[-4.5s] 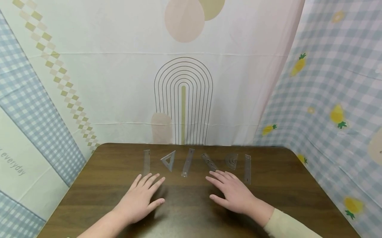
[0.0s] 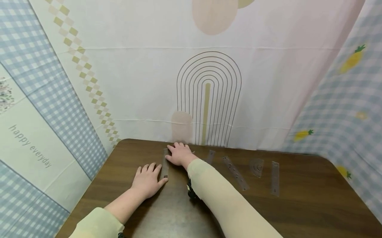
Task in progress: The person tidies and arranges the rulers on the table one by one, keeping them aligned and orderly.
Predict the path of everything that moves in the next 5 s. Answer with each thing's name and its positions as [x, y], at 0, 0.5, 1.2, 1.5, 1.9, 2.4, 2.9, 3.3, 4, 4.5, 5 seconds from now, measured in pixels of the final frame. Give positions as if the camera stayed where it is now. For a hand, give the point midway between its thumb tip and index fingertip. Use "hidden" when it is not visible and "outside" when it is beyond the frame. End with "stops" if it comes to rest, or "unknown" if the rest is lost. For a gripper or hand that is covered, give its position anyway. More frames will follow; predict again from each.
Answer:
clear plastic ruler: [166, 163] [166, 163] [166, 163] [167, 163] [168, 162] [169, 163] [172, 164] [176, 165] [180, 170] [182, 179] [180, 190]
left hand: [165, 172] [166, 172] [166, 171] [167, 171] [168, 171] [169, 172] [173, 172] [176, 173] [180, 178] [182, 186] [181, 197]
right hand: [168, 151] [169, 151] [171, 148] [172, 147] [173, 146] [174, 146] [178, 145] [181, 146] [187, 151] [188, 158] [186, 167]

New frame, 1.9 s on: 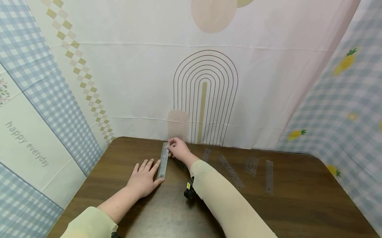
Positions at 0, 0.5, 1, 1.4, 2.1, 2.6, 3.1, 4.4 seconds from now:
clear plastic ruler: [164, 161] [165, 161] [168, 162] [171, 163] [176, 168] [177, 177] [176, 189] [174, 199]
left hand: [163, 169] [165, 170] [169, 170] [172, 171] [176, 176] [177, 185] [177, 195] [173, 206]
right hand: [169, 145] [170, 144] [173, 144] [177, 145] [183, 149] [184, 157] [182, 166] [179, 175]

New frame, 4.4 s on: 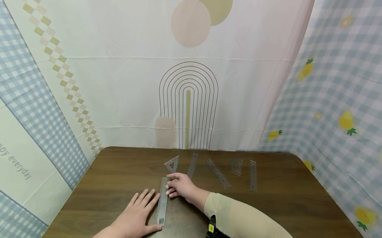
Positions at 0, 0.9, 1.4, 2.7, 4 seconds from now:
right hand: [168, 179] [168, 183] [168, 185] [168, 188] [168, 189]

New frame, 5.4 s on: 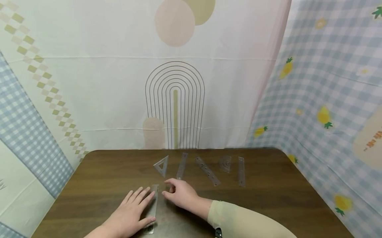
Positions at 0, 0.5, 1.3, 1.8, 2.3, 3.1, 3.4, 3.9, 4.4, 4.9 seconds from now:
right hand: [165, 187] [174, 188] [190, 185] [192, 181] unknown

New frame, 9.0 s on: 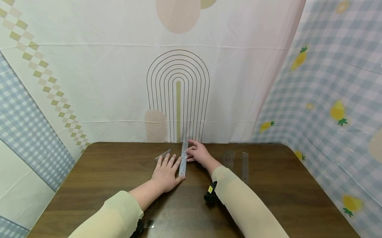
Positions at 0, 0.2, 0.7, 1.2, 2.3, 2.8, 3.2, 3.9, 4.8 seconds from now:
clear plastic ruler: [184, 159] [184, 159] [184, 159] [184, 164] [179, 177] [176, 186] [174, 195] [170, 204] [169, 205]
right hand: [188, 145] [188, 145] [188, 145] [189, 148] [184, 158] [181, 167] [179, 174] [174, 181] [171, 183]

